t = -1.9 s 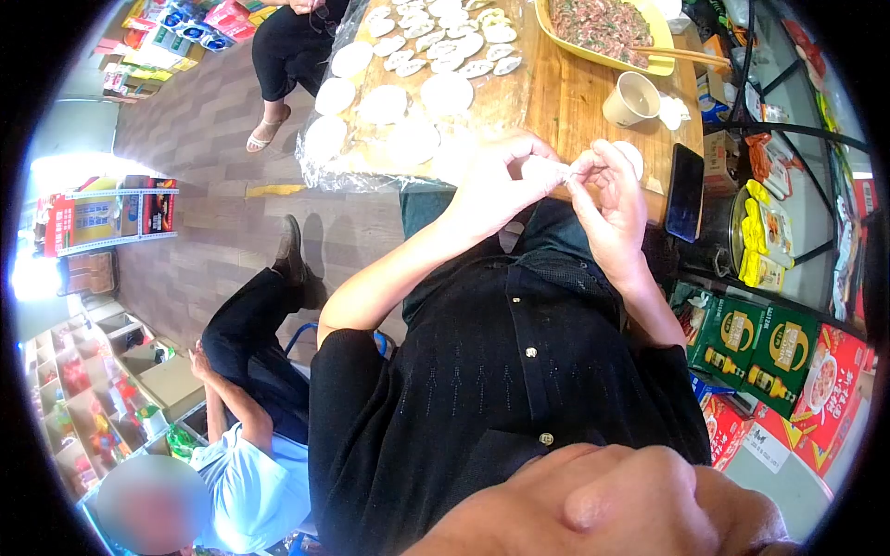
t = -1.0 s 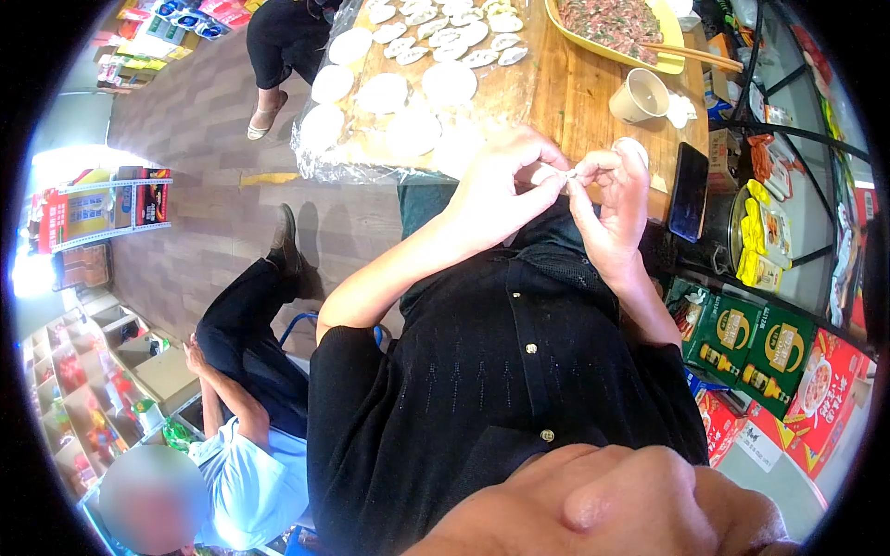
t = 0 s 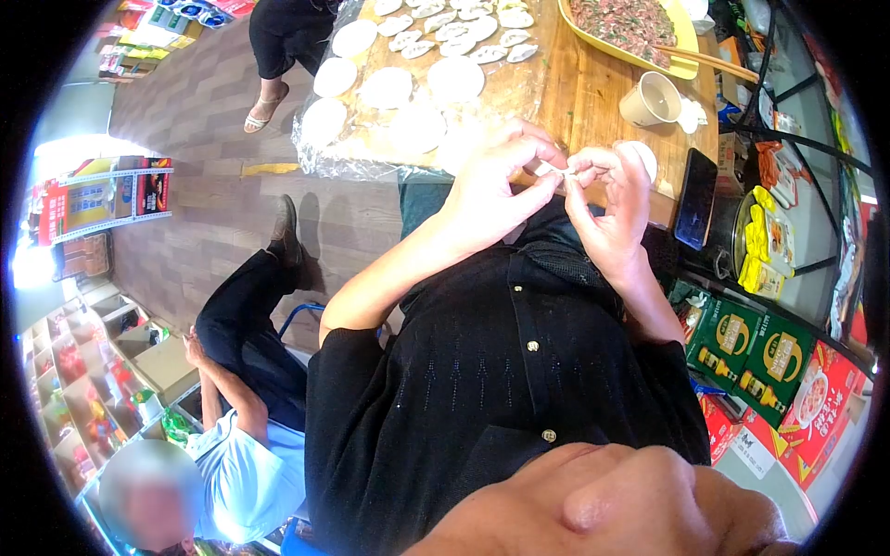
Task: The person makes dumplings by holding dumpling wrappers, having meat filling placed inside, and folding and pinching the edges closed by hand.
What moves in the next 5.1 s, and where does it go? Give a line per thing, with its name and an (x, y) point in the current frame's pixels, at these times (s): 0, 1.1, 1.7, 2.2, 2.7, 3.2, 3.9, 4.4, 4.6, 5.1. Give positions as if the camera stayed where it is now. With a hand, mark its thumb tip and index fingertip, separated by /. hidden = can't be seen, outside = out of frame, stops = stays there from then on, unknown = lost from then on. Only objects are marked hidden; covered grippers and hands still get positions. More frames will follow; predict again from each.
pleated dumpling: (559, 172) (552, 175) (555, 182) (560, 197) (552, 161) (539, 130) (532, 136) (506, 99) (505, 81) hidden
left hand: (556, 183)/(554, 169) (549, 178)/(546, 162) (548, 181)/(545, 168) (542, 188)/(544, 176) (543, 174)/(541, 173) (525, 134)/(531, 113) (523, 142)/(528, 126) (508, 107)/(518, 75) (505, 89)/(514, 59) outside
right hand: (567, 179)/(604, 138) (565, 181)/(610, 138) (554, 191)/(591, 141) (566, 197)/(604, 144) (551, 173)/(555, 150) (553, 142)/(558, 107) (530, 144)/(528, 105) (524, 112)/(532, 58) (529, 97)/(540, 42) (571, 125)/(567, 93)

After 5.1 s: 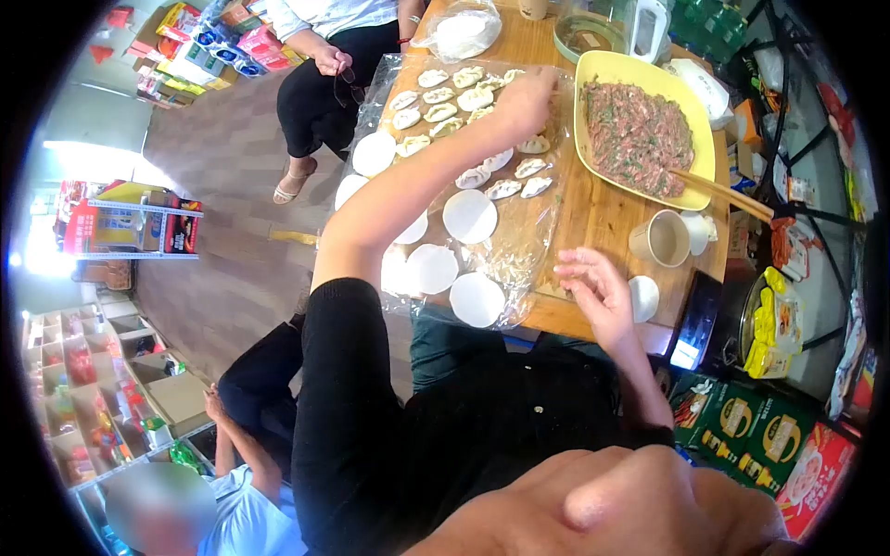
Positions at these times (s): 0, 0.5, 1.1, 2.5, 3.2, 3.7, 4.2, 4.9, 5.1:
round white dumpling wrapper: (477, 299) (477, 299) (477, 299) hidden (512, 310) (505, 360) (501, 353) (533, 336) (530, 331)
pair of wooden chopsticks: (722, 192) (722, 192) (722, 192) (722, 192) (722, 192) (722, 192) (725, 193) (753, 205) (746, 193)
left hand: (545, 105)/(549, 86) (551, 99)/(553, 96) (517, 74)/(518, 71) (488, 319)/(493, 304) (481, 336)/(482, 331) (477, 384)/(523, 355) (506, 370)/(532, 361) (549, 343)/(560, 327) (544, 337)/(558, 321)
right hand: (572, 286)/(572, 252) (578, 279)/(571, 254) (564, 305)/(554, 281) (529, 342)/(517, 326) (491, 338)/(492, 301) (517, 389)/(516, 373) (737, 213)/(735, 207) (757, 209)/(753, 195) (759, 190)/(751, 178)

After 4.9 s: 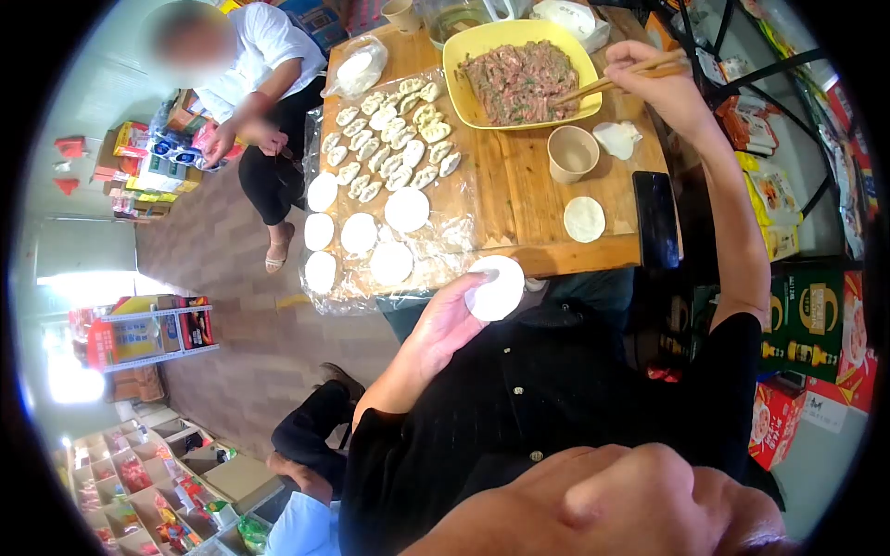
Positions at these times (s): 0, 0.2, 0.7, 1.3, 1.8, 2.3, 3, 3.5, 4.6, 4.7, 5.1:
round white dumpling wrapper: (494, 288) (491, 281) (491, 284) (478, 294) (482, 289) (476, 273) (471, 274) (470, 273) (484, 278) (488, 281) (480, 288)
pair of wooden chopsticks: (620, 75) (616, 71) (596, 75) (596, 72) (593, 73) (577, 73) (544, 85) (540, 84) (565, 237) (562, 241) (563, 226)
dollop of minced meat filling: hidden hidden hidden hidden hidden hidden hidden (483, 103) (477, 282) stops
left hand: (484, 275)/(499, 264) (478, 272)/(496, 260) (474, 276)/(494, 260) (462, 291)/(494, 268) (464, 286)/(498, 266) (457, 267)/(484, 254) (449, 269)/(481, 256) (450, 270)/(487, 251) (414, 241)/(503, 246) (422, 248)/(501, 252) (421, 255)/(498, 258)
right hand: (612, 72)/(606, 65) (615, 59)/(608, 55) (584, 71)/(578, 68) (586, 64)/(580, 65) (588, 57)/(583, 57) (581, 58)/(575, 59) (538, 79)/(534, 75) (537, 81)/(533, 78) (612, 210)/(596, 199) (607, 218)/(592, 198) (618, 185)/(598, 170)

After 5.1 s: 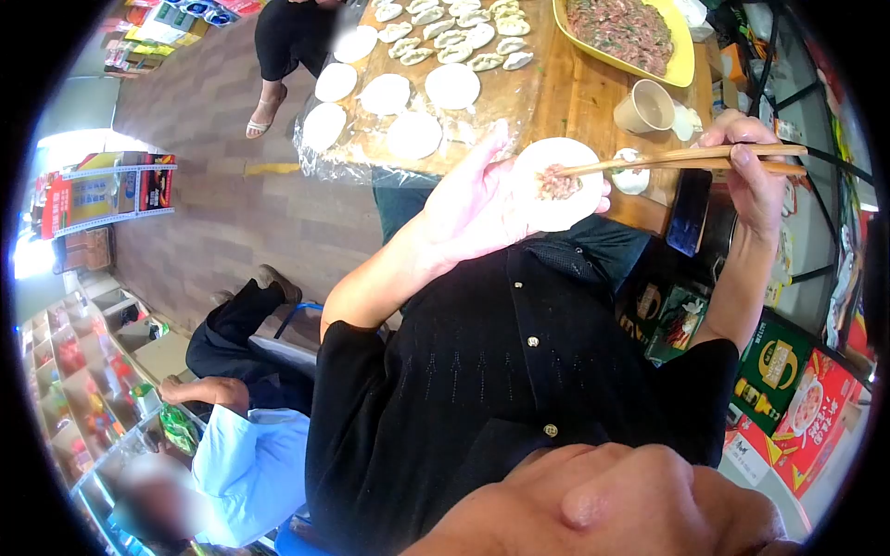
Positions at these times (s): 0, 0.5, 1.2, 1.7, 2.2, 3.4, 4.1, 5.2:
round white dumpling wrapper: (556, 183) (547, 177) (541, 171) (549, 183) (592, 212) (649, 214) (643, 192) (652, 191)
pair of wooden chopsticks: (676, 160) (664, 151) (712, 80) (693, 57) (683, 63) hidden hidden hidden
dollop of minced meat filling: (558, 182) (545, 176) (540, 171) (548, 183) (595, 211) (649, 214) (644, 191) hidden
left hand: (500, 121)/(584, 161) (494, 119)/(573, 148) (497, 121)/(564, 147) (518, 140)/(572, 159) (596, 196)/(615, 200) (685, 154)/(686, 126) (610, 235)/(627, 181) (646, 247)/(651, 187)
right hand: (736, 154)/(722, 132) (723, 130)/(707, 116) (758, 78)/(743, 64) (696, 54)/(696, 57) (636, 178)/(578, 179) (692, 218)/(654, 189) (689, 194)/(649, 167) (688, 189)/(649, 160)

